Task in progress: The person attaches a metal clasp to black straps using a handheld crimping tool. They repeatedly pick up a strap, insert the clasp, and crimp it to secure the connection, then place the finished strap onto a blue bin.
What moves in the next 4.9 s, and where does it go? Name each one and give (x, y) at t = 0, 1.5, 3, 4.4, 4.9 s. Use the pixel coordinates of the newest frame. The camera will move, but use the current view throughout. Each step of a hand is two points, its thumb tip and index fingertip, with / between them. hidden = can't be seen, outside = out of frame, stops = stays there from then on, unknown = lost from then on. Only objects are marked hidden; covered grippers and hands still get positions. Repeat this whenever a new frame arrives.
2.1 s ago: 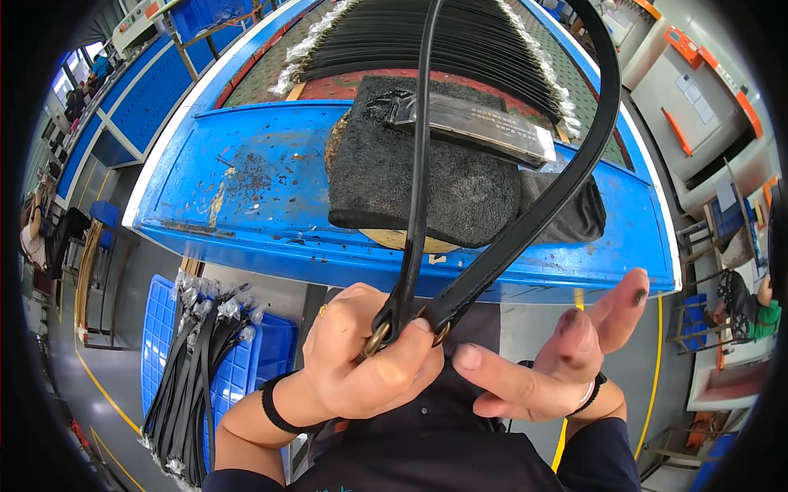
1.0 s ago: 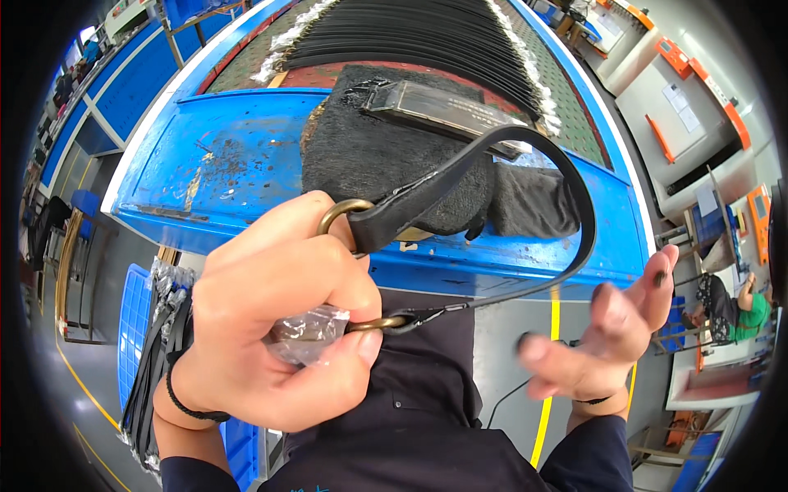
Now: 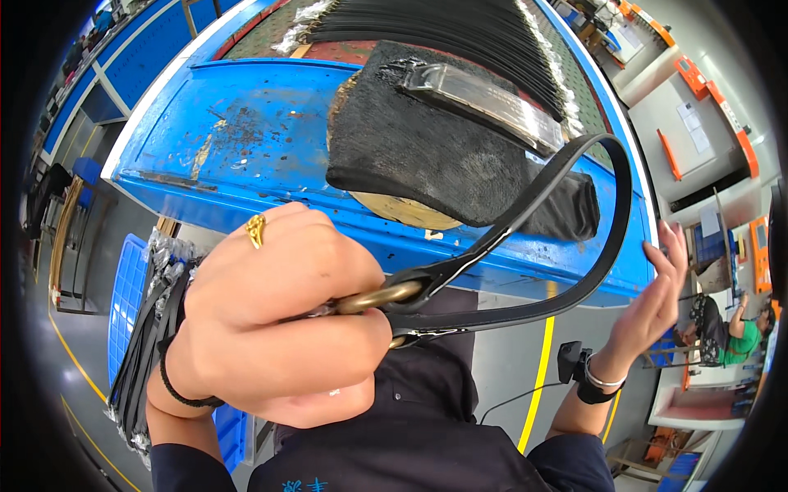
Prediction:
black leather strap with brass clasps: (613, 145) (622, 160) (603, 172) (472, 326) (422, 336)
left hand: (346, 352)/(366, 337) (354, 359)/(373, 349) (376, 358)/(386, 341) (388, 349)/(388, 280) (339, 355)/(340, 321)
right hand: (658, 271)/(637, 250) (677, 269)/(685, 220) (510, 417)/(520, 335) (504, 338)/(507, 311) (450, 350)/(451, 316)

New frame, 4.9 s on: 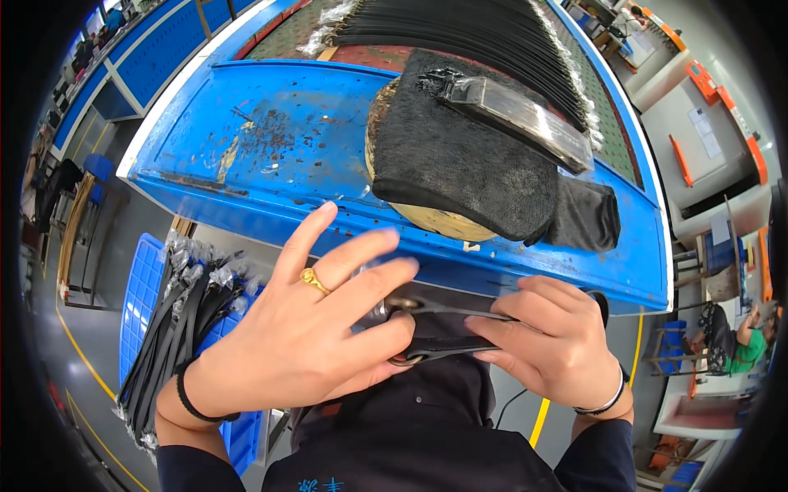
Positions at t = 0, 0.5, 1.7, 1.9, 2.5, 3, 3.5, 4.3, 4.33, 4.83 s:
black leather strap with brass clasps: (462, 344) (463, 306) (538, 343) (542, 335) (528, 405) (525, 404) (482, 391) (456, 367) (453, 367) (606, 341)
clear plastic box tool with roller: (523, 118) (523, 118) (602, 165) (608, 294) (557, 337) (557, 340) (574, 344) (567, 349) (564, 349) (634, 155)
left hand: (378, 363)/(382, 330) (367, 350)/(376, 332) (344, 364)/(342, 356) (372, 370)/(379, 359) (408, 382)/(409, 371) (393, 378)/(401, 369) (408, 379)/(393, 372) (394, 378)/(385, 380) (394, 379)/(386, 380) (325, 363)/(311, 341)
right hand: (485, 357)/(489, 325) (512, 351)/(512, 303) (677, 208)/(651, 166) (679, 282)/(647, 222) (635, 363)/(638, 264) (627, 374)/(643, 272) (652, 360)/(654, 266) (651, 361)/(653, 256) (648, 365)/(653, 257) (686, 213)/(669, 169)

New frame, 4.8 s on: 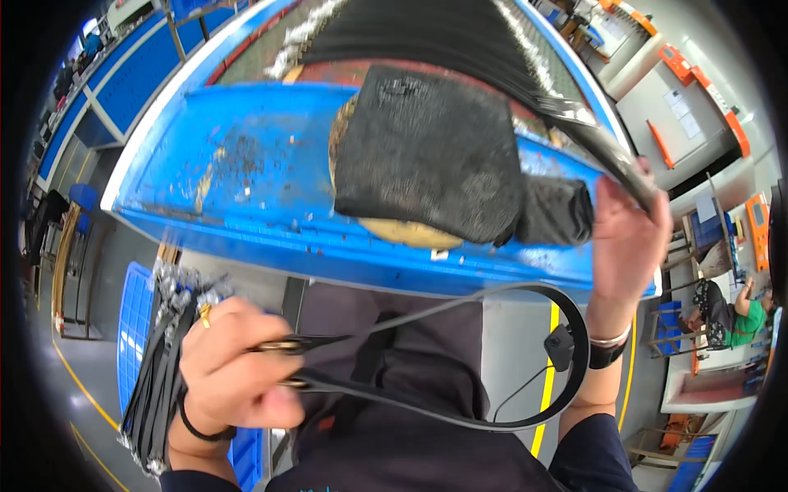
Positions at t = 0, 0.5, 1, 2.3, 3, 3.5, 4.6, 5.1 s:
black leather strap with brass clasps: (579, 338) (669, 110) (694, 198) (629, 237) (570, 356) (564, 417) (534, 428) (552, 369)
clear plastic box tool with roller: (597, 145) (481, 119) stops
left hand: (301, 378)/(286, 358) (265, 370)/(261, 344) (425, 335)/(455, 311) (437, 332)/(454, 329) (347, 371)/(368, 349) (359, 380)/(388, 365) (383, 388)/(361, 382) (373, 384)/(361, 381)
right hand: (659, 198)/(638, 155) (550, 188)/(574, 148) (630, 376)/(616, 336) (488, 407)/(492, 336) (586, 258)/(581, 243) (488, 419)/(467, 354) (513, 433)/(464, 369) (583, 241)/(585, 201)

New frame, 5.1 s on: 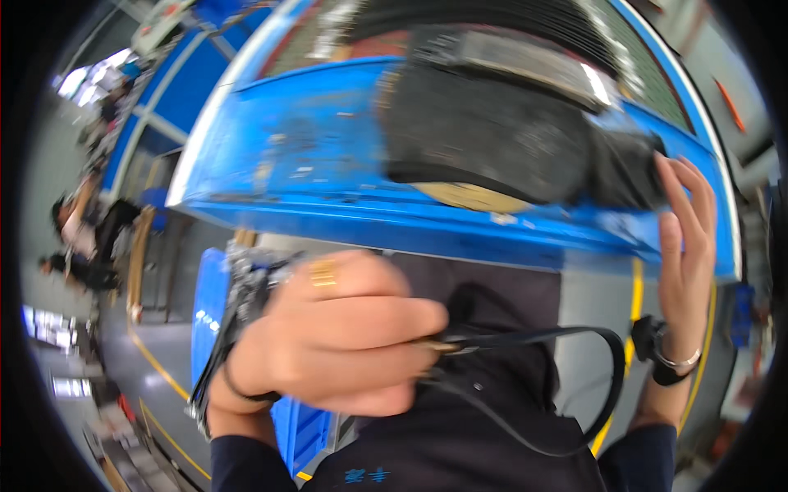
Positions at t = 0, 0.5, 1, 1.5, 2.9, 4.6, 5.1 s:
black leather strap with brass clasps: (617, 363) (557, 384) (604, 412) (592, 426) outside (653, 194) (667, 170)
clear plastic box tool with roller: (536, 68) (536, 68) (536, 68) (536, 68) (545, 77) (670, 321) (694, 318)
left hand: (420, 362)/(410, 358) (436, 345)/(404, 349) (398, 348)/(409, 342) (413, 361)/(411, 351) (193, 220)/(202, 215) (489, 323)/(522, 301) (470, 314)/(514, 296)
right hand: (662, 210)/(662, 163) (658, 201)/(661, 174) (591, 392)/(579, 315) (540, 422)/(532, 348) (596, 133)/(608, 87) (734, 363)/(752, 235) (744, 367)/(767, 255)

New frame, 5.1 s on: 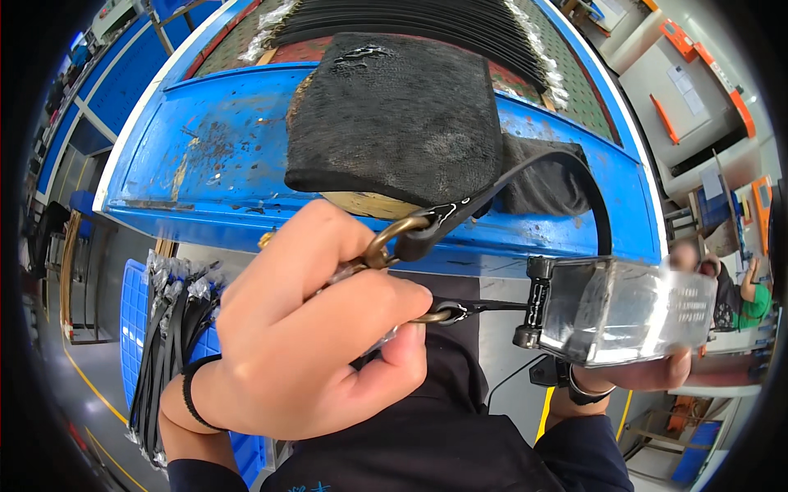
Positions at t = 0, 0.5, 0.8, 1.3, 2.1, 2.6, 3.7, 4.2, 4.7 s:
black leather strap with brass clasps: (579, 166) (585, 149) (592, 161) (580, 158) outside outside outside outside (623, 162)
clear plastic box tool with roller: (618, 311) (602, 300) (595, 305) (594, 330) (518, 72) (474, 86) stops
left hand: (369, 320)/(410, 301) (375, 319)/(427, 312) (377, 323)/(430, 317) (369, 325)/(399, 302) (127, 228)/(137, 235) (267, 272)/(242, 268) (327, 304)/(318, 319) (320, 304)/(301, 295) (386, 380)/(388, 361)
right hand: (687, 352)/(702, 245) (682, 330)/(680, 219) (680, 329)/(670, 210) (658, 389)/(698, 258) (588, 101)/(589, 75) (546, 212)/(548, 184) (380, 411)/(366, 324) (558, 216)/(554, 192) (545, 411)/(560, 347)

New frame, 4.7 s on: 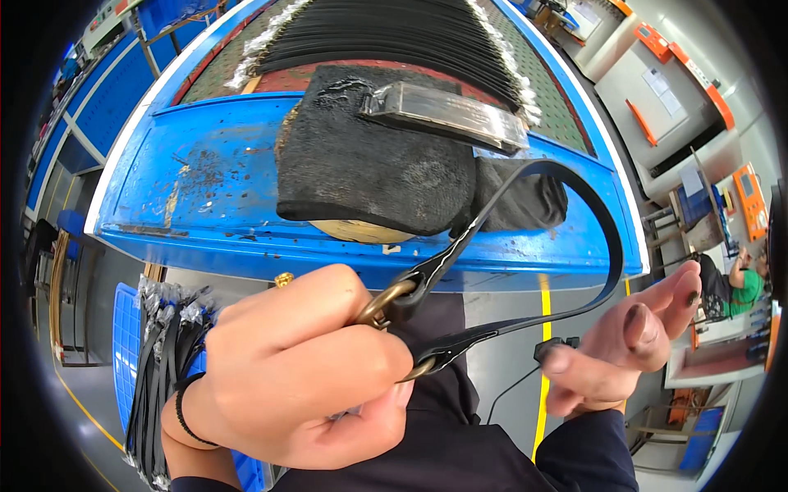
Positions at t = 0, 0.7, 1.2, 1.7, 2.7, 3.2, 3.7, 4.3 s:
black leather strap with brass clasps: (579, 182) (541, 178) (522, 183) (524, 193) (521, 195) (541, 202) (657, 87) (693, 61)
left hand: (379, 387)/(379, 369) (352, 392)/(350, 379) (337, 389)/(337, 382) (348, 386)/(353, 382) (358, 393)/(355, 384) (375, 392)/(372, 383) (271, 306)/(289, 301) (506, 311)/(519, 284)
right hand: (528, 408)/(535, 350) (647, 241)/(629, 209) (627, 258)/(594, 231) (477, 435)/(443, 358) (591, 226)/(580, 213) (483, 430)/(477, 354) (555, 215)/(555, 193) (486, 363)/(477, 282)

